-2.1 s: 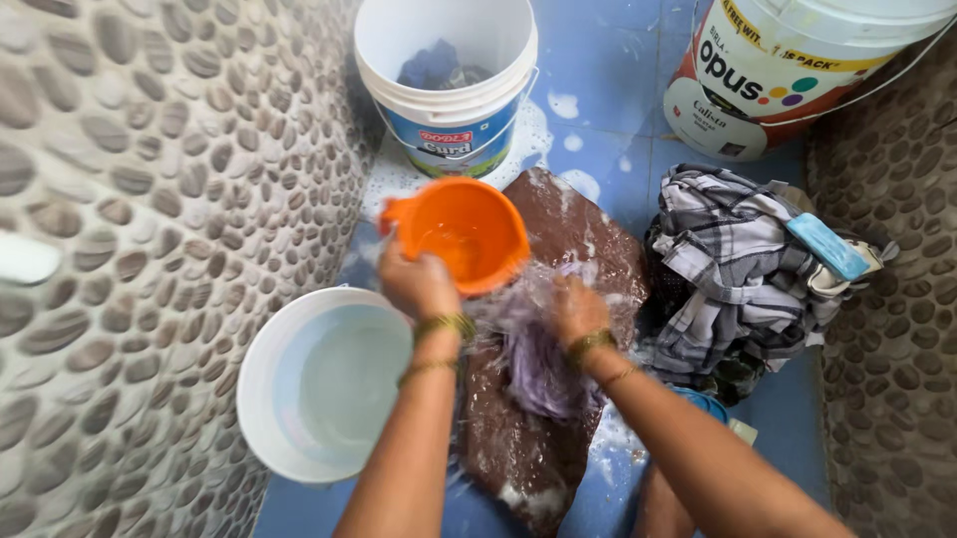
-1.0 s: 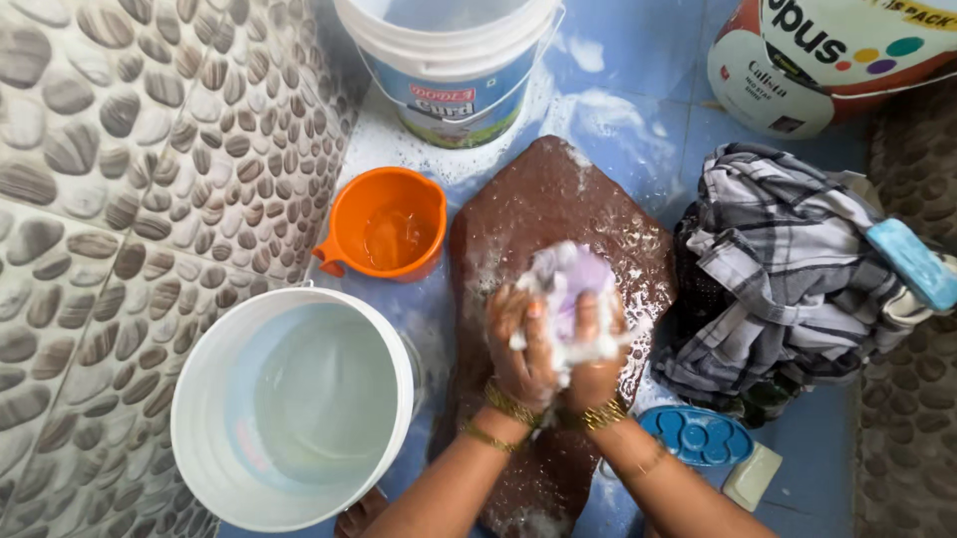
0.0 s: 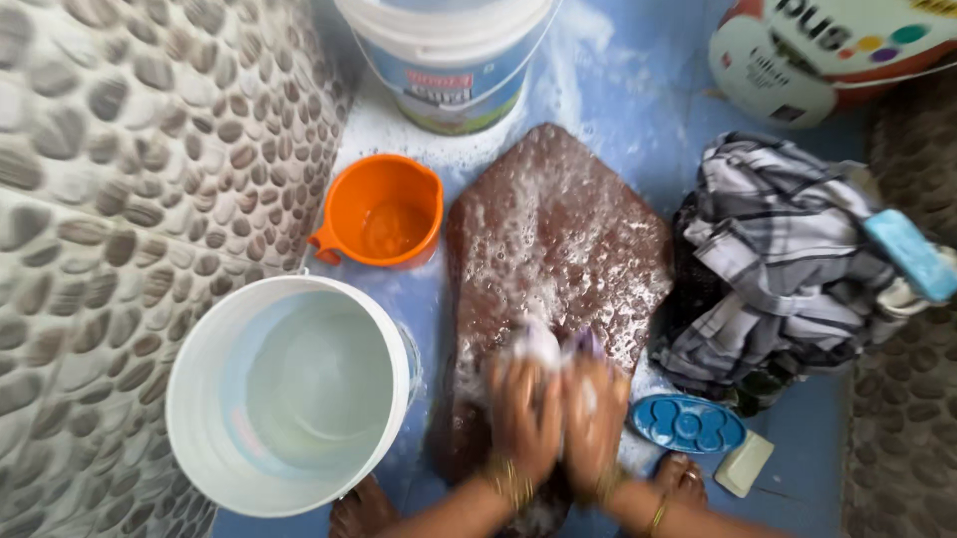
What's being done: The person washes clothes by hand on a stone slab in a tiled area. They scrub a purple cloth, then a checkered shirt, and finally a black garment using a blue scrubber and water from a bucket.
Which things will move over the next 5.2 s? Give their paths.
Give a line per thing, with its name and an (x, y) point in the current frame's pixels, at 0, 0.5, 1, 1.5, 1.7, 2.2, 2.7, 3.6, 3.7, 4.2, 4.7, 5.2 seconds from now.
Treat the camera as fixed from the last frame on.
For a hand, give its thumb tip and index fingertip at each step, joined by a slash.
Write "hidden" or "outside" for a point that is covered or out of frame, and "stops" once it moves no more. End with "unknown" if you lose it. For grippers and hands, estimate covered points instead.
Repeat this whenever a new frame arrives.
purple cloth: (553, 359) (546, 365) (547, 365) (530, 341) (528, 323) outside outside stops
grey and white checkered shirt: (781, 262) (781, 262) (781, 262) (781, 262) (781, 262) (781, 262) (815, 248) (798, 263) (767, 273) (794, 535) (514, 408) (594, 414)
light blue soap bar: (909, 253) (909, 253) (909, 253) (909, 253) (909, 253) (909, 253) (909, 253) (799, 218) (815, 207) hidden (676, 430) (833, 406)
left hand: (548, 381)/(545, 370) (538, 400)/(533, 378) (538, 302)/(533, 307) (539, 325)/(519, 297) (524, 306)/(489, 303) (370, 105)/(377, 44) (531, 179)/(538, 155) (657, 341)/(608, 230) (668, 327)/(601, 207) (525, 203)/(537, 143) (363, 166)/(445, 136) (517, 317)/(464, 249)
right hand: (558, 381)/(563, 354) (552, 400)/(551, 377) (540, 311)/(539, 301) (537, 417)/(535, 322) (520, 376)/(552, 311) outside (686, 180)/(692, 158) (748, 220)/(778, 189) (741, 211)/(770, 176) outside (582, 395)/(576, 326) (743, 259)/(720, 259)

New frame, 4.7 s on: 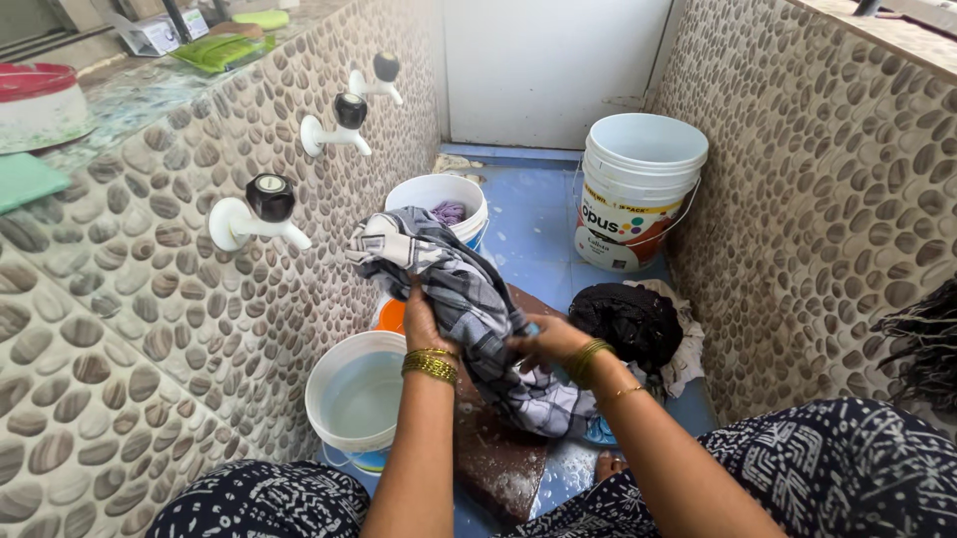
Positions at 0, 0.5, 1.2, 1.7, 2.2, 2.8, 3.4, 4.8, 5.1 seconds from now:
orange plastic mug: (392, 317) (392, 317) (392, 317) (392, 317) (392, 317) (392, 317) (392, 317) (398, 320) (415, 294)
grey and white checkered shirt: (471, 321) (524, 380) (485, 378) (437, 353) (463, 258) (470, 357) (467, 352) (494, 331) (494, 331)
light blue soap bar: (532, 330) (587, 318) hidden hidden hidden (534, 380) (524, 384) hidden hidden
left hand: (414, 268)/(441, 258) (486, 372)/(453, 348) (439, 268)/(435, 274) (319, 237)/(326, 243) (524, 283)/(514, 290) (497, 339)/(491, 349) (477, 325)/(465, 337) (387, 338)/(373, 332) (399, 309)/(396, 286)
right hand: (505, 345)/(505, 336) (551, 283)/(551, 292) (493, 365)/(484, 340) (498, 280)/(482, 270) unknown

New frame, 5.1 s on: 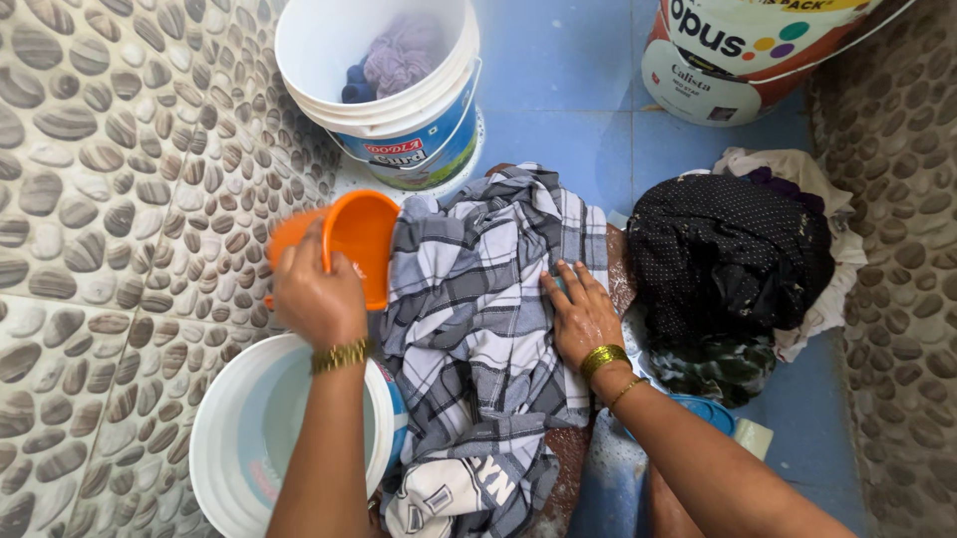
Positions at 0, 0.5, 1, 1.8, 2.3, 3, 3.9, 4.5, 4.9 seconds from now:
orange plastic mug: (344, 250) (437, 218) (224, 470) (294, 443) stops
left hand: (331, 259)/(317, 220) (452, 265)/(472, 225) (173, 408)/(173, 378) (557, 433)/(552, 429) (571, 436)/(550, 368) (571, 445)/(539, 368) (572, 438)/(532, 359) (569, 429)/(528, 353) (572, 430)/(529, 351)
right hand: (563, 311)/(544, 274) (561, 312)/(548, 291) (560, 308)/(542, 275) (558, 345)/(543, 306) (568, 368)/(553, 322) (565, 320)/(562, 273) (554, 424)/(530, 374) (569, 395)/(552, 347) (567, 415)/(550, 368)

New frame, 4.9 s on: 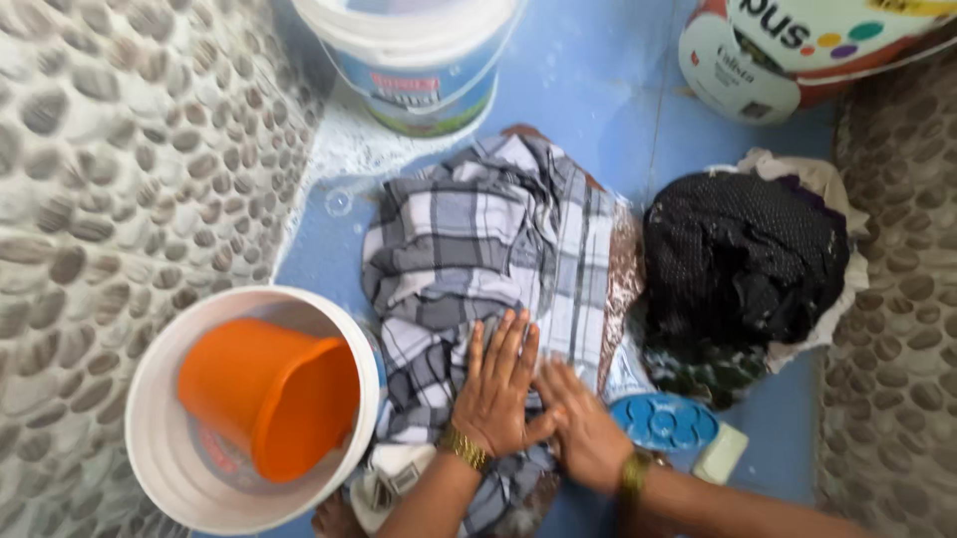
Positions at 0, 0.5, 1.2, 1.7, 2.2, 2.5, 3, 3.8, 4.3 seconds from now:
blue oval scrub brush: (662, 421) (662, 421) (654, 411) (596, 385) (539, 360) (541, 173) (536, 166) (562, 370) (547, 307)
left hand: (564, 408)/(530, 322) (562, 395)/(541, 334) (566, 401)/(537, 318) (574, 432)/(548, 337) (548, 457)/(541, 453) (553, 497)/(545, 479) (578, 489)/(592, 424) (578, 378)/(533, 287) (549, 280)/(514, 211)
right hand: (551, 390)/(541, 342) (572, 357)/(555, 319) (627, 434)/(629, 367) (558, 344)/(550, 299) (557, 353)/(534, 305) (527, 204)/(552, 166) (522, 201)/(551, 168) (555, 402)/(541, 353) (550, 323)/(557, 266)

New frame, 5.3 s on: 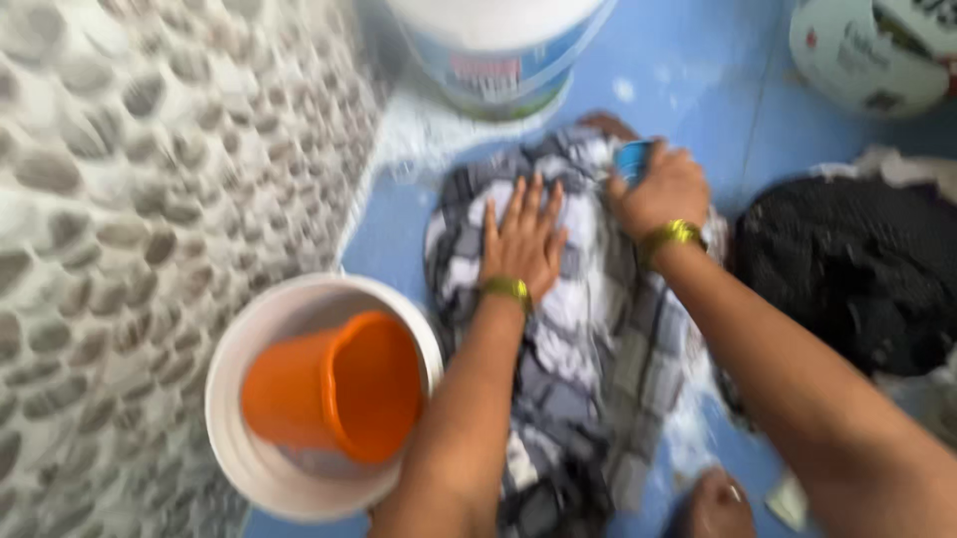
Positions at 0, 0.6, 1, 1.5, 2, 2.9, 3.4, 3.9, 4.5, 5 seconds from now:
grey and white checkered shirt: (556, 321) (556, 321) (556, 321) (556, 321) (556, 321) (540, 339) (644, 84) (609, 106) (583, 232) (572, 227)
blue oval scrub brush: (636, 163) (632, 210) (694, 184) (632, 207) (690, 327) (688, 486) stops
left hand: (566, 231)/(558, 184) (573, 236)/(555, 183) (574, 233)/(551, 183) (603, 354)/(565, 276) (652, 399)/(621, 345) (630, 226)/(626, 210) unknown
right hand: (610, 198)/(654, 179) (632, 238)/(658, 204) (653, 223)/(696, 195) (614, 234)/(656, 207) (656, 322)/(708, 301) (558, 397)/(549, 396) outside (645, 123)/(626, 104) (721, 360)/(716, 329) (717, 341)/(718, 322)

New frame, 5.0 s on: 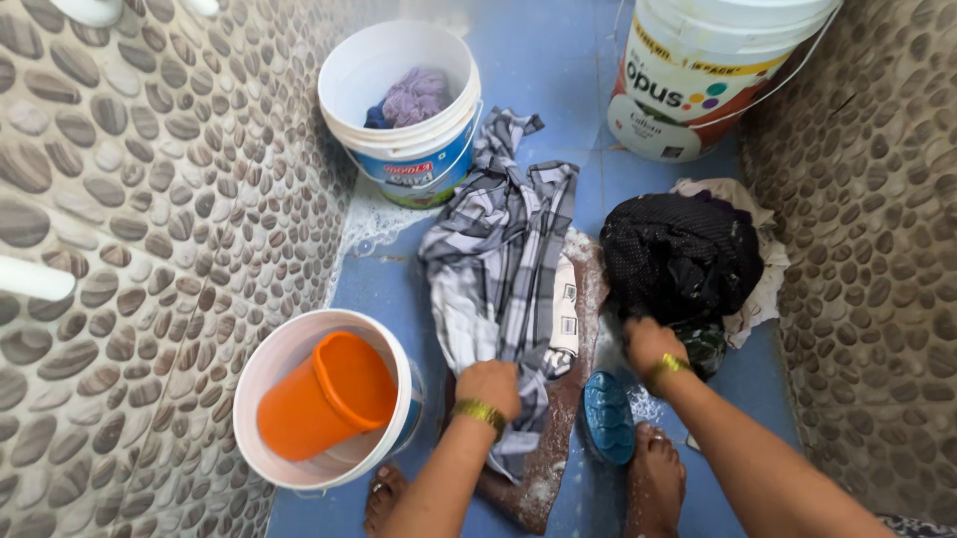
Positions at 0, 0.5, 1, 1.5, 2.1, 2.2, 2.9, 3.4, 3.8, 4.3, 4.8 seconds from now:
orange plastic mug: (326, 396) (326, 396) (326, 396) (326, 396) (326, 396) (326, 396) (356, 400) (332, 308) (321, 261) (350, 386) (347, 384)
grey and white checkered shirt: (501, 276) (510, 302) (496, 293) (497, 304) (508, 313) (508, 316) (511, 323) stops
left hand: (513, 392)/(509, 383) (533, 381)/(517, 354) (550, 406)/(512, 349) (528, 392)/(526, 347) (565, 445)/(557, 416) (567, 436)/(555, 409) (337, 380)/(327, 359) (360, 301)/(363, 248) (374, 297)/(377, 245) (315, 384)/(310, 352) (336, 368)/(327, 340)
right hand: (628, 338)/(626, 325) (511, 288)/(537, 275) (415, 283)/(411, 255) (523, 259)/(532, 243) (505, 306)/(488, 281) (507, 275)/(496, 248) (478, 343)/(475, 307) (457, 298)/(445, 302) (458, 273)/(450, 264) (110, 223)/(134, 154) (67, 218)/outside

